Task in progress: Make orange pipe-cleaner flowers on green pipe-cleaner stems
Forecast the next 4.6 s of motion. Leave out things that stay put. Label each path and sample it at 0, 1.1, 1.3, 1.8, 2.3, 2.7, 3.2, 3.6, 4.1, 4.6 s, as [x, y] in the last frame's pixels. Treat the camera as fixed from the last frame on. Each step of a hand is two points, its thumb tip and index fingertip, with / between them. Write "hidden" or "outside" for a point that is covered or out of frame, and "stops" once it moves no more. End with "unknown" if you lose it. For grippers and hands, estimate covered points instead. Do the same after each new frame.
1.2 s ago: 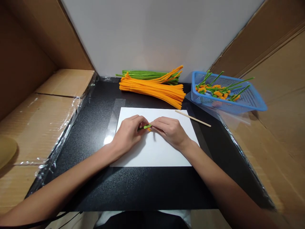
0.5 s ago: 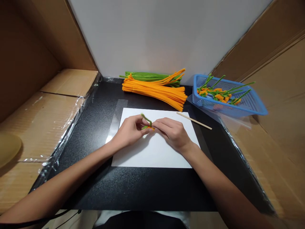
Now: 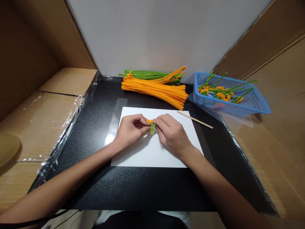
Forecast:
orange pipe-cleaner flower with green stem: [152, 125] [154, 126] [152, 125] [153, 127] [146, 125] [153, 121] [152, 116] [154, 122] [152, 124] [150, 120]
left hand: [153, 128]/[147, 128] [152, 125]/[151, 125] [152, 124]/[150, 123] [152, 126]/[151, 122] [153, 121]/[147, 115] [154, 124]/[148, 119] [151, 120]/[147, 117] [153, 125]/[150, 124] [153, 128]/[148, 119] [154, 125]/[149, 115]
right hand: [158, 125]/[151, 126] [156, 119]/[154, 124] [156, 121]/[155, 122] [155, 121]/[155, 125] [149, 127]/[148, 126] [162, 119]/[158, 119] [161, 119]/[158, 117] [155, 122]/[153, 119] [155, 124]/[147, 119] [156, 122]/[149, 123]

